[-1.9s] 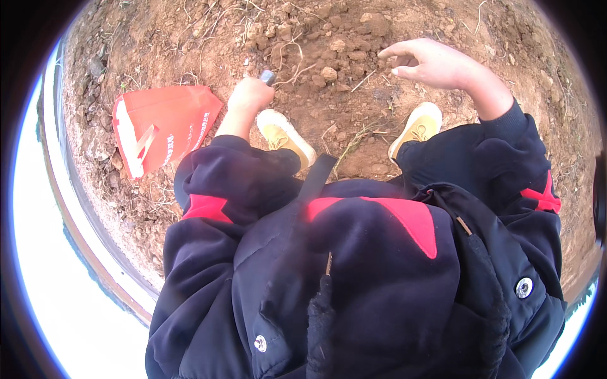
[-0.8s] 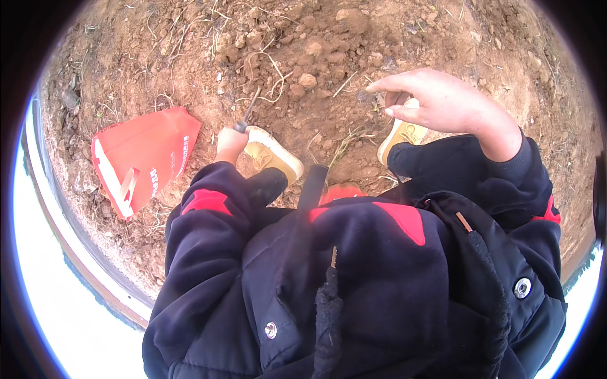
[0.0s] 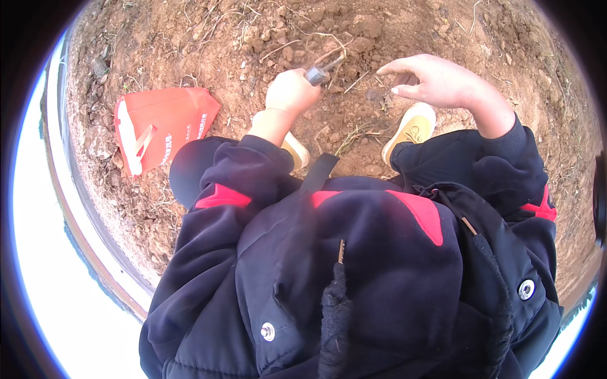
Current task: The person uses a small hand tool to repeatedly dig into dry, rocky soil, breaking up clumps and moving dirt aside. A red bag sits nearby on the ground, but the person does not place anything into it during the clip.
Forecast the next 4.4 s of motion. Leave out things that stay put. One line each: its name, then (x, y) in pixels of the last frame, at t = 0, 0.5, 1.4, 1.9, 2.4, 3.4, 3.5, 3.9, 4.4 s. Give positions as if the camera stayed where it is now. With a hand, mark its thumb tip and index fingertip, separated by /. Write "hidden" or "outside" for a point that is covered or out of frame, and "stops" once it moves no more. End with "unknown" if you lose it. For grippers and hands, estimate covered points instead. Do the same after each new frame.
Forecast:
small metal hand hoe: (317, 75) (264, 75) (262, 66) (266, 93) (253, 96) (246, 61) (249, 76) (278, 83) (311, 118)
left hand: (319, 81)/(308, 81) (260, 84)/(254, 83) (264, 78)/(256, 78) (268, 99)/(263, 102) (258, 99)/(251, 102) (250, 75)/(240, 79) (253, 91)/(243, 94) (282, 94)/(273, 97) (318, 121)/(314, 124)
right hand: (396, 90)/(381, 71) (388, 89)/(371, 70) (385, 80)/(373, 63) (387, 87)/(372, 72) (384, 95)/(373, 79) (387, 85)/(373, 67) (383, 84)/(370, 66) (382, 87)/(371, 70) (381, 93)/(372, 79)

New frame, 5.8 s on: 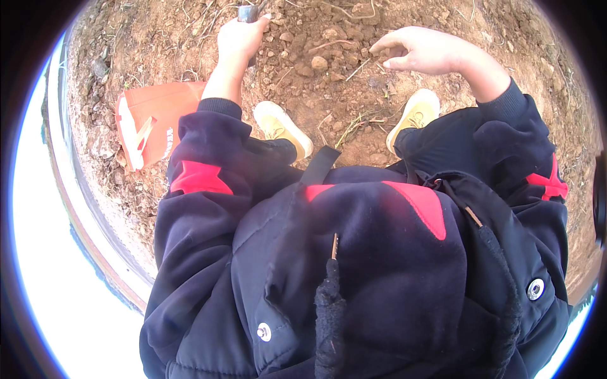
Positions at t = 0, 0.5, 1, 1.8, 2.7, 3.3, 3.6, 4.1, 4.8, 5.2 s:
small metal hand hoe: (248, 14) (238, 36) (281, 71) (386, 28) (405, 14) outside (387, 71) outside (357, 15) (365, 91)
left hand: (267, 24)/(258, 35) (254, 45)/(242, 50) (287, 83)/(280, 79) (232, 41)/(240, 28) (218, 33)/(228, 10) (189, 29)/(181, 9) (193, 38)/(187, 16) (199, 42)/(194, 15) (200, 40)/(194, 19) (196, 45)/(192, 22)
right hand: (387, 60)/(370, 43) (393, 53)/(378, 39) (394, 53)/(385, 39) (367, 37)/(369, 13) (391, 17)/outside outside (389, 76)/(398, 59) (369, 0)/outside (356, 30)/outside (373, 94)/(354, 60)

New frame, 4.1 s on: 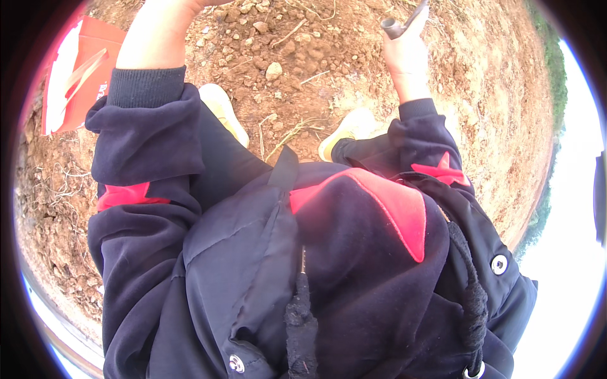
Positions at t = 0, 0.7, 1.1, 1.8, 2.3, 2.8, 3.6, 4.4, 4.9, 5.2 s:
small metal hand hoe: (395, 28) (366, 35) (330, 98) (346, 80) (320, 107) (318, 73) (325, 98) (341, 85) (302, 124) (304, 57)
right hand: (382, 29)/(415, 14) (356, 46)/(383, 15) (336, 102)/(330, 68) (346, 88)/(352, 51) (326, 113)/(320, 80) (321, 87)/(328, 50) (328, 108)/(331, 77) (334, 96)/(350, 57) (313, 129)/(295, 95) (304, 71)/(316, 24)

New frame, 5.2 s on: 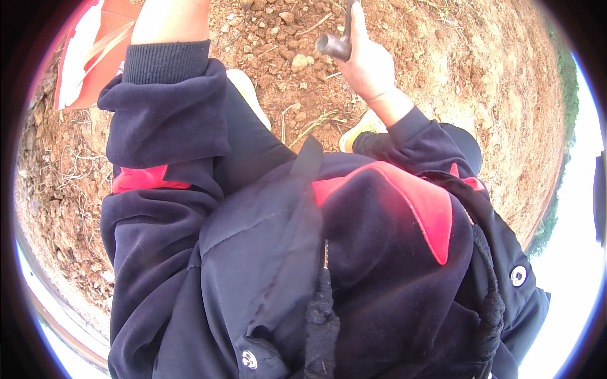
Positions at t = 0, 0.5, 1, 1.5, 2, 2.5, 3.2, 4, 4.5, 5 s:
small metal hand hoe: (338, 46) (339, 67) (323, 115) (322, 101) (325, 84) (306, 81) hidden outside outside (315, 29)
right hand: (336, 61)/(352, 15) (349, 73)/(345, 33) (332, 124)/(323, 95) (324, 121)/(323, 87) (325, 104)/(327, 86) (314, 92)/(312, 77) unknown

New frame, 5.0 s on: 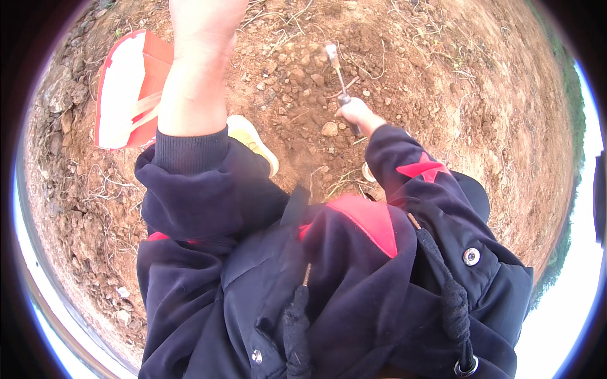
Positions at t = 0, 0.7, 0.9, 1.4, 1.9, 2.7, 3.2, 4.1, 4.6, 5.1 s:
small metal hand hoe: (344, 99) (349, 73) (351, 80) (348, 120) (376, 37) (361, 90) (398, 65) (408, 54) (393, 60) (356, 86)
left hand: outside (247, 10)/(242, 2) (245, 11)/(236, 3) (249, 11)/outside (247, 11)/outside (252, 5)/outside (258, 14)/outside (261, 21)/outside (269, 22)/outside (266, 28)/(259, 6)
right hand: (334, 103)/(338, 99) (335, 80)/(343, 70) (341, 90)/(343, 85) (339, 123)/(341, 115) (336, 38)/(356, 8) (332, 90)/(333, 72) (373, 69)/(373, 63) (374, 42)/(381, 33) (375, 68)/(384, 53) (350, 95)/(352, 85)

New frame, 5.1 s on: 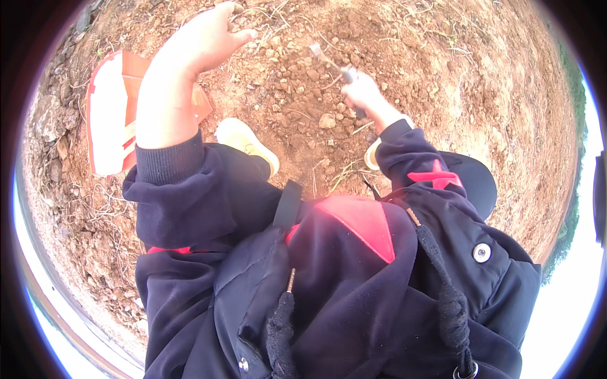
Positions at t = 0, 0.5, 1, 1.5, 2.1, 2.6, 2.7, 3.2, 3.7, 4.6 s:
small metal hand hoe: (349, 75) (401, 52) (435, 15) (399, 45) (397, 57) (409, 48) (385, 67) (464, 46) (459, 55) (347, 9)
left hand: (242, 31)/(232, 8) (266, 23)/(260, 1) (266, 26)/(262, 3) (268, 33)/(261, 12) (280, 44)/(272, 23) (266, 42)/(261, 18) (269, 42)/(264, 19) (280, 52)/(277, 31) unknown
right hand: (344, 85)/(345, 74) (381, 47)/(398, 30) (409, 10)/outside (383, 51)/(386, 45) (384, 60)/(385, 52) (389, 50)/(403, 39) (376, 67)/(384, 55) (450, 37)/(473, 36) (440, 46)/(451, 46) (341, 12)/(344, 8)

